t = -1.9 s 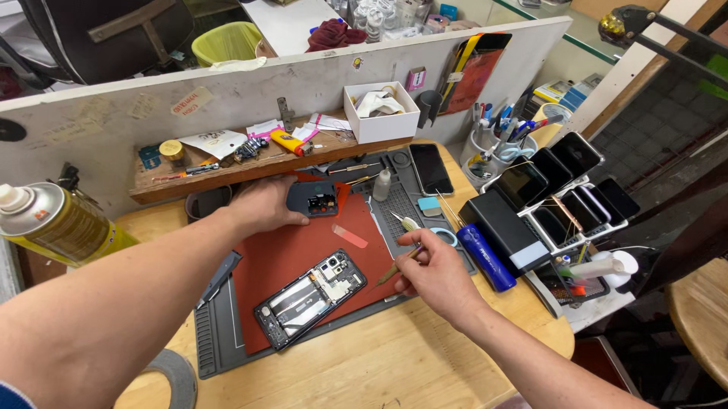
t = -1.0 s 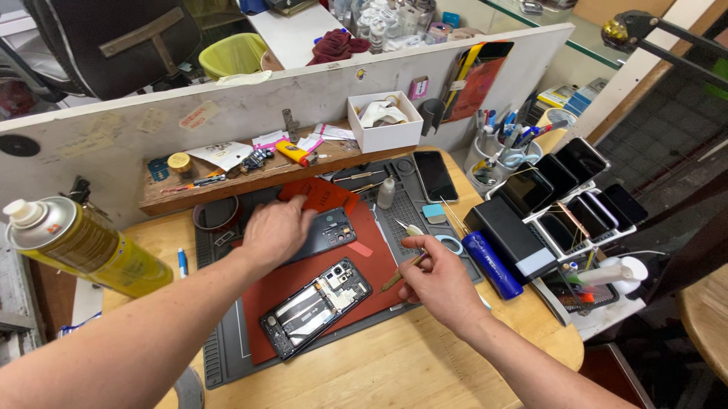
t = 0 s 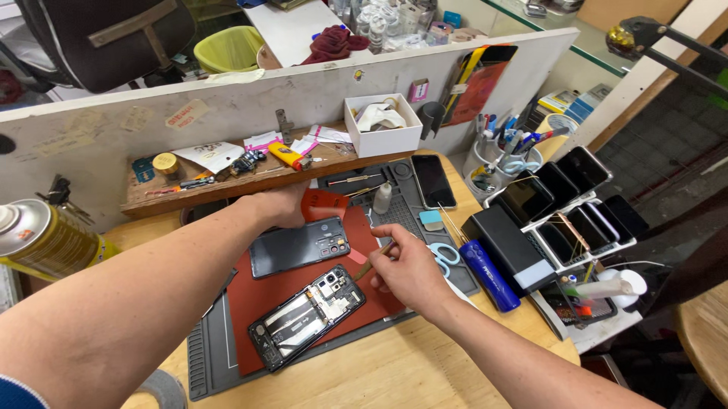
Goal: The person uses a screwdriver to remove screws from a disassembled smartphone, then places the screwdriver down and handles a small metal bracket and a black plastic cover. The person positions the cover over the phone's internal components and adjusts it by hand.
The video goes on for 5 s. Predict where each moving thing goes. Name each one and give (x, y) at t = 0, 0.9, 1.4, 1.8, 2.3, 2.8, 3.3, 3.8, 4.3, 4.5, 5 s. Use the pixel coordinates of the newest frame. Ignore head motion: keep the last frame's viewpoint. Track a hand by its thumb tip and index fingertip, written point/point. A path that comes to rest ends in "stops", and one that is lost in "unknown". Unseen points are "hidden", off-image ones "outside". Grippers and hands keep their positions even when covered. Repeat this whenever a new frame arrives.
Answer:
opened smartphone with exposed internals: (307, 317) (307, 317) (312, 320) (320, 315) (322, 312) stops
small brass-colored screwdriver: (372, 261) (375, 239) (371, 246) (370, 257) (350, 264) (348, 259) (335, 268) hidden hidden hidden (336, 262)
small orange-red rubber pad: (324, 206) (304, 200) (292, 216) stops
left hand: (314, 220)/(312, 185) (296, 229)/(278, 191) (318, 336)/(284, 271) (324, 355)/(297, 309) (326, 345)/(305, 302) (328, 340)/(309, 289) stops
right hand: (372, 256)/(373, 235) (372, 237)/(377, 223) (371, 245)/(367, 228) (368, 254)/(365, 238) (348, 261)/(346, 243) (349, 257)/(347, 241) (323, 261)/(333, 250) (321, 255)/(320, 251) (326, 256)/(311, 249) (328, 257)/(317, 249) (333, 260)/(322, 245)

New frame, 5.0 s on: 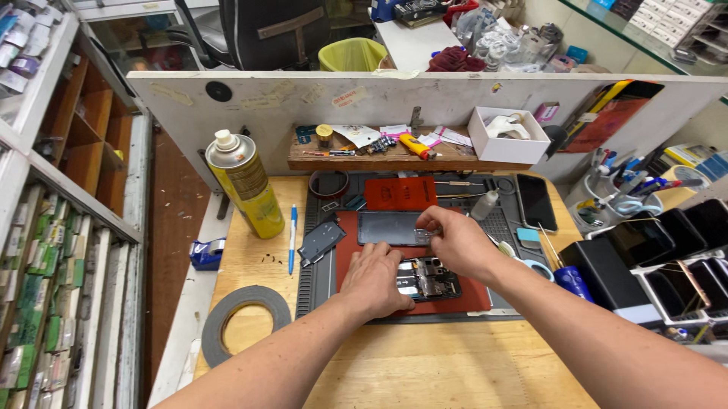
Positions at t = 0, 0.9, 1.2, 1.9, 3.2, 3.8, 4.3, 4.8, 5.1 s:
small brass-colored screwdriver: (432, 242) (438, 236) (443, 232) (464, 245) (446, 239) (450, 243) (451, 238) (453, 232) (466, 243)
left hand: (411, 310)/(398, 265) (407, 263)/(398, 245) (408, 247)/(408, 244) (414, 293)/(402, 264) (414, 312)/(403, 267) (416, 311)/(405, 266) (416, 312)/(405, 267) (425, 251)/(422, 245) (389, 231)/(386, 228)
right hand: (431, 239)/(422, 224) (440, 231)/(440, 219) (448, 224)/(447, 214) (466, 240)/(468, 223) (448, 232)/(435, 220) (449, 232)/(437, 222) (456, 234)/(444, 219) (455, 225)/(454, 213) (470, 234)/(470, 223)

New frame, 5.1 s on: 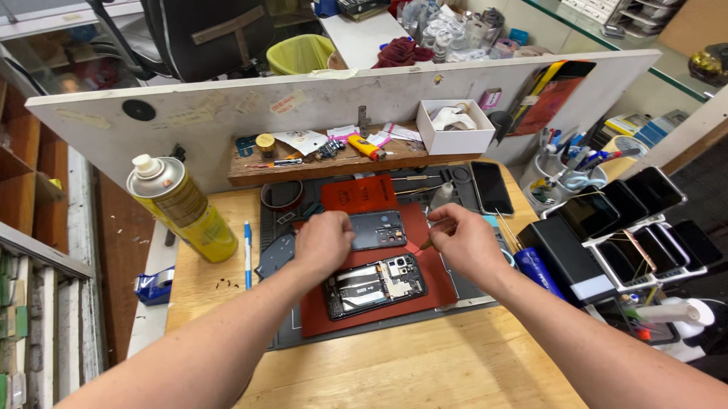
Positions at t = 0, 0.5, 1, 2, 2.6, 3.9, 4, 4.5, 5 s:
small brass-colored screwdriver: (430, 240) (437, 248) (421, 249) (417, 249) hidden (423, 251) (416, 258) (407, 263) hidden
left hand: (353, 236)/(350, 234) (380, 286)/(368, 264) (384, 319)/(370, 268) (383, 322)/(370, 265) (386, 322)/(372, 266) (385, 319)/(369, 271) stops
right hand: (433, 231)/(433, 219) (440, 241)/(439, 227) (415, 240)/(420, 234) (413, 235)/(400, 226) (413, 237)/(402, 233) (420, 248)/(420, 238) (415, 254)/(414, 243) (407, 260)/(405, 247) (402, 265)/(396, 252)

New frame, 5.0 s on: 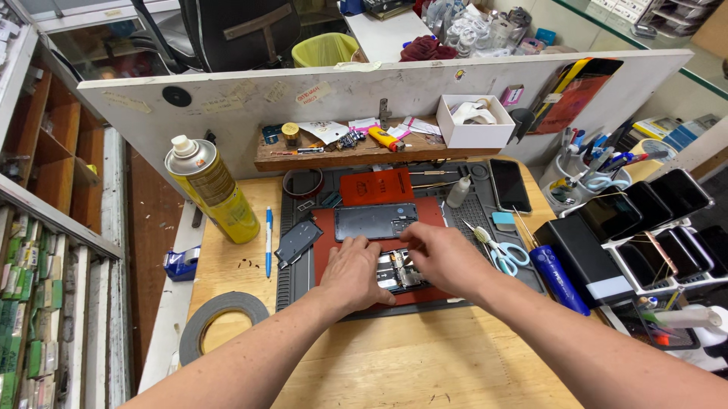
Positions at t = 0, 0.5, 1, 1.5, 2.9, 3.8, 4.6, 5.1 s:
opened smartphone with exposed internals: (391, 272) (387, 260) stops
left hand: (391, 308)/(376, 257) (389, 290)/(375, 248) (390, 290)/(377, 248) (392, 289)/(377, 248) (399, 285)/(379, 236) (349, 219)/(351, 215) (391, 290)/(379, 243) (391, 289)/(378, 242)
right hand: (411, 252)/(405, 239) (393, 239)/(396, 235) (393, 241)/(373, 232) (401, 231)/(387, 223) (411, 225)/(403, 218) (420, 219)/(419, 211) (409, 219)/(407, 208) (397, 218)/(391, 209)

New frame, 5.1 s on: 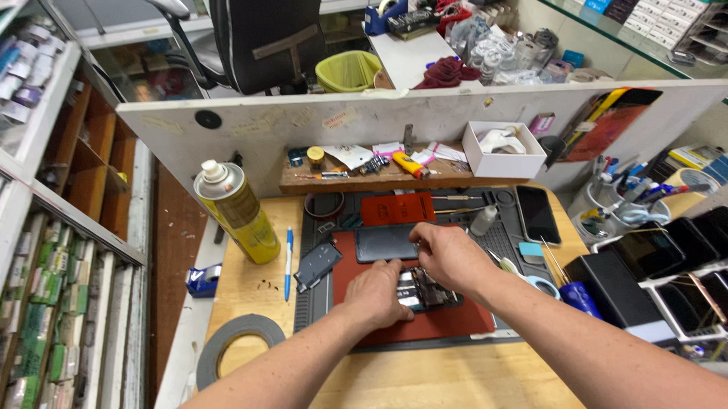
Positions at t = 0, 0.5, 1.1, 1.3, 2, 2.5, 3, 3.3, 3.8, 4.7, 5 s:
small brass-colored screwdriver: hidden hidden hidden hidden hidden hidden (434, 248) (427, 258) (468, 275) (455, 273) (450, 274)
left hand: (412, 322)/(400, 271) (412, 324)/(401, 272) (410, 324)/(399, 269) (410, 324)/(399, 271) (411, 325)/(399, 271) (411, 324)/(399, 272) (411, 295)/(398, 265) (410, 269)/(407, 269) (388, 248)/(388, 243) (417, 323)/(406, 278) (418, 325)/(407, 278)
right hand: (421, 249)/(415, 239) (414, 254)/(416, 243) (417, 249)/(402, 236) (417, 248)/(403, 237) (418, 245)/(406, 236) (414, 252)/(402, 241) (439, 241)/(432, 222) (436, 247)/(435, 229) (465, 269)/(460, 255) (452, 270)/(450, 255) (451, 270)/(449, 255)

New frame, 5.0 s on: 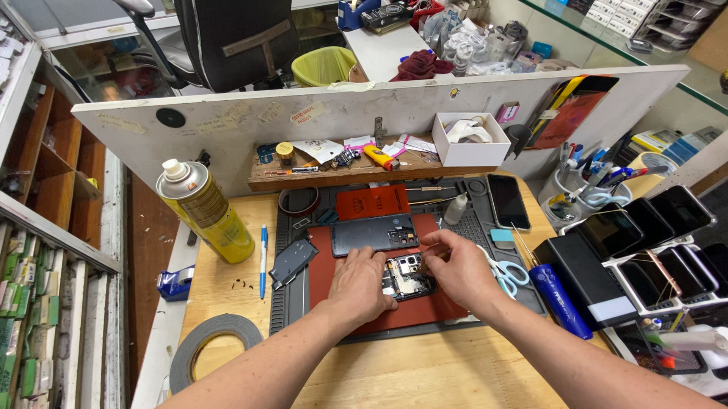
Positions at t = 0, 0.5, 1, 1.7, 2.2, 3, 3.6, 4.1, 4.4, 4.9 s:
left hand: (395, 312)/(384, 267) (395, 310)/(383, 265) (395, 310)/(386, 261) (395, 309)/(386, 260) (395, 310)/(384, 265) (357, 239)/(356, 234) (388, 297)/(376, 260) (390, 311)/(375, 266) stops
right hand: (426, 257)/(424, 242) (408, 257)/(415, 253) (408, 262)/(385, 247) (400, 259)/(390, 251) (416, 255)/(404, 242) (431, 248)/(428, 238) (433, 254)/(431, 242) (431, 256)/(430, 245) (421, 259)/(425, 251) (417, 260)/(423, 250)

